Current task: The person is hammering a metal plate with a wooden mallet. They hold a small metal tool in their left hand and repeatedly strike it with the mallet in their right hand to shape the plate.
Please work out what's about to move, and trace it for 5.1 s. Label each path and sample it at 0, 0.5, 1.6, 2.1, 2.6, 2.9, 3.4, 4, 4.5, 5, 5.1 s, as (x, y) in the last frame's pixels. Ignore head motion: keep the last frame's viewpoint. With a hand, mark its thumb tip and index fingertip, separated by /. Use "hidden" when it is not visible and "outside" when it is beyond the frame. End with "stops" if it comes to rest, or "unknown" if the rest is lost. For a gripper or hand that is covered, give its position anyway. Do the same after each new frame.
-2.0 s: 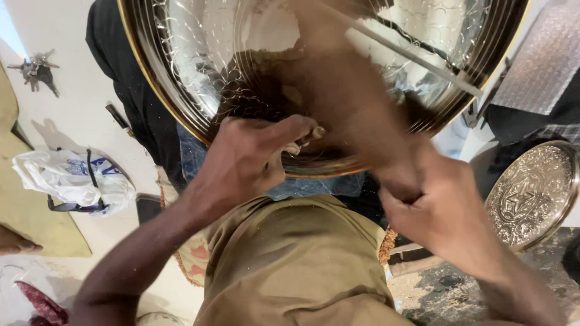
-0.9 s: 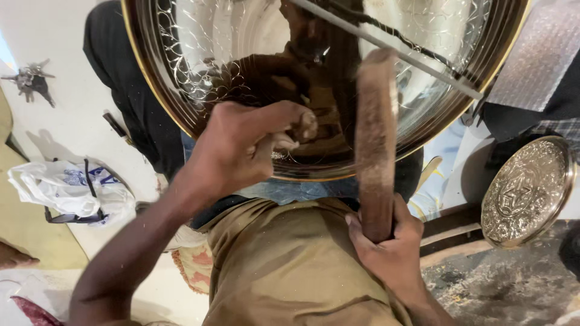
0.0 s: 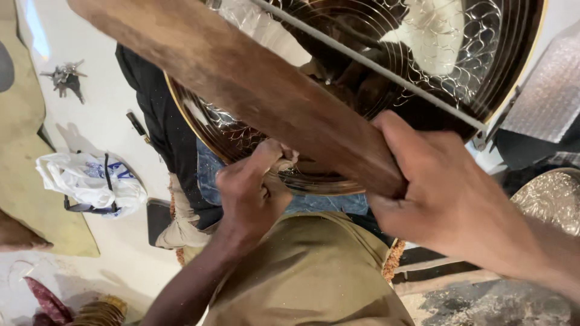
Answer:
wooden mallet stick: (249, 86) (247, 81) (358, 167) (411, 139) (296, 133) (264, 109) (337, 149) (358, 124) (350, 146) (338, 131) (400, 99)
small metal chisel: (286, 159) (284, 161) (312, 161) (318, 167) (283, 166) (279, 162) (297, 162) (318, 162) (310, 153) (319, 156) (321, 157)
left hand: (272, 172)/(279, 155) (267, 170)/(280, 153) (268, 172)/(313, 150) (271, 174)/(323, 156) (267, 180)/(290, 150) (258, 173)/(276, 143) (265, 174)/(315, 156) (268, 173)/(319, 153) (277, 179)/(305, 141) (284, 185)/(321, 150) (286, 186)/(313, 148)
right hand: (392, 198)/(388, 172) (375, 196)/(374, 166) (351, 239)/(372, 228) (366, 225)/(386, 206) (376, 213)/(381, 172) (363, 198)/(363, 159) (362, 231)/(381, 215) (366, 218)/(387, 200) (359, 226)/(380, 211) (392, 217)/(404, 195) (392, 205)/(416, 186)

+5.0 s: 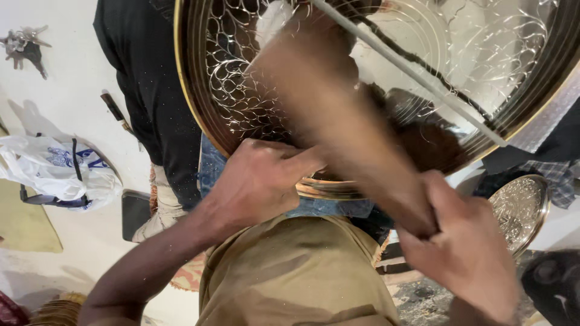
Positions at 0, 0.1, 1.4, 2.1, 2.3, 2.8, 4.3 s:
wooden mallet stick: (344, 131) (411, 104) (294, 97) (379, 142) (416, 117) (309, 124) (452, 101)
small metal chisel: (330, 157) (332, 158) (315, 164) (352, 171) (337, 161) (306, 170) (299, 155)
left hand: (292, 185)/(332, 151) (294, 186)/(326, 150) (301, 191)/(315, 150) (294, 183)/(339, 161) (300, 192)/(329, 153) (305, 188)/(301, 151) (305, 173)/(307, 151)
right hand: (395, 218)/(408, 198) (397, 206)/(422, 190) (390, 197)/(399, 158) (387, 230)/(402, 202) (397, 220)/(412, 203) (430, 208)/(432, 168) (379, 211)/(395, 195)

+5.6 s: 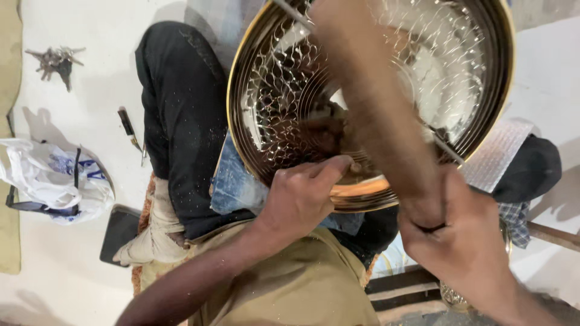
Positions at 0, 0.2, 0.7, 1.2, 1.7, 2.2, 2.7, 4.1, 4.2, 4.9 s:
wooden mallet stick: (381, 104) (467, 137) (425, 217) (410, 183) (420, 214) (455, 189) (335, 128) (411, 215) (370, 183) (401, 150)
small metal chisel: (350, 167) (366, 176) (363, 167) (362, 177) (361, 186) (358, 173) (321, 169) (368, 192) (364, 188) (341, 166)
left hand: (326, 187)/(345, 157) (333, 182)/(358, 168) (350, 172)/(389, 164) (345, 186)/(375, 175) (340, 184)/(366, 188) (336, 181)/(373, 172) (317, 178)/(330, 153) (357, 202)/(375, 197) (358, 201)/(373, 193) (320, 170)/(348, 156)
right hand: (411, 211)/(437, 177) (414, 208)/(437, 202) (353, 239)/(374, 232) (347, 221)/(363, 214) (359, 229)/(379, 223) (389, 223)/(408, 212) (406, 215)/(423, 180) (371, 236)/(398, 225) (359, 238)/(375, 224) (402, 230)/(415, 203)

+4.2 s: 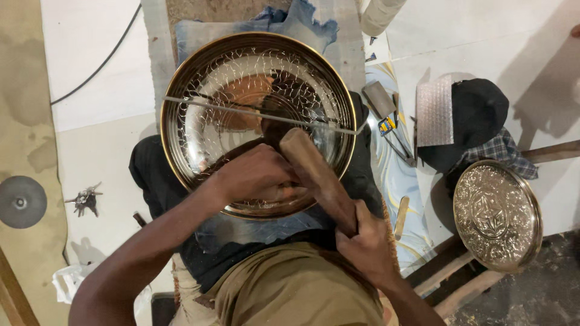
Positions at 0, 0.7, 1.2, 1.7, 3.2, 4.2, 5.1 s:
wooden mallet stick: (322, 179) (308, 141) (270, 160) (260, 155) (222, 149) (321, 173) (353, 186)
small metal chisel: (300, 181) (283, 175) (272, 188) (263, 192) (264, 194) (290, 185) (295, 181)
left hand: (297, 192)/(309, 181) (270, 185)/(283, 165) (268, 190)/(276, 174) (259, 182)/(263, 178) (263, 192)/(263, 182) (294, 196)/(306, 181) (275, 190)/(303, 174)
right hand: (337, 228)/(343, 210) (345, 199)/(344, 174) (345, 192)/(333, 160) (335, 182)/(323, 153) (312, 175)/(294, 128) (350, 223)/(356, 202) (336, 238)/(345, 225)

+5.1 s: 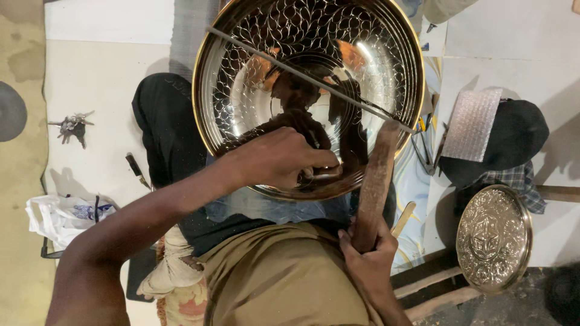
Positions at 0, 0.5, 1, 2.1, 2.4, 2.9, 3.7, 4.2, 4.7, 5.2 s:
wooden mallet stick: (376, 186) (368, 173) (342, 148) (273, 135) (306, 106) (257, 95) (312, 143) (392, 151) (387, 185) (363, 195)
small metal chisel: (324, 168) (323, 172) (316, 169) (273, 176) (294, 161) (295, 162) (309, 171) (331, 173) (338, 174) (330, 181)
left hand: (299, 173)/(335, 164) (300, 177)/(330, 168) (295, 182)/(313, 170) (278, 170)/(279, 155) (289, 164)/(297, 148) (287, 170)/(293, 150) (297, 180)/(314, 161) (305, 176)/(347, 165) (312, 166)/(348, 168) (317, 171)/(347, 183)
right hand: (344, 234)/(357, 224) (365, 219)/(377, 204) (370, 215)/(381, 185) (357, 179)/(357, 139) (361, 185)/(361, 167) (366, 183)/(365, 148) (387, 200)/(381, 170) (370, 210)/(383, 198) (348, 234)/(361, 224) (352, 233)/(365, 222)

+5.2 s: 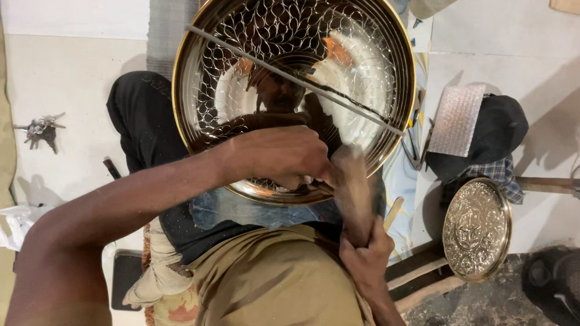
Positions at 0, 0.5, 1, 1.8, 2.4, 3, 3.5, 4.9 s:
wooden mallet stick: (353, 195) (390, 160) (349, 150) (395, 216) (356, 159) (275, 126) (261, 151) (265, 121)
small metal chisel: (322, 185) (321, 171) (289, 157) (314, 182) (306, 164) (277, 165) (269, 182) (266, 160)
left hand: (309, 175)/(340, 186) (289, 176)/(329, 166) (288, 166)/(306, 152) (281, 170)/(321, 176) (271, 180)/(304, 157) (268, 183)/(272, 163) (273, 184)/(266, 169) (269, 166)/(273, 150)
right hand: (343, 233)/(356, 221) (361, 210)/(374, 198) (341, 211)/(349, 195) (352, 226)/(360, 226) (362, 214)/(372, 194) (369, 184)/(370, 157) (350, 175)/(330, 120) (350, 187)/(342, 161)

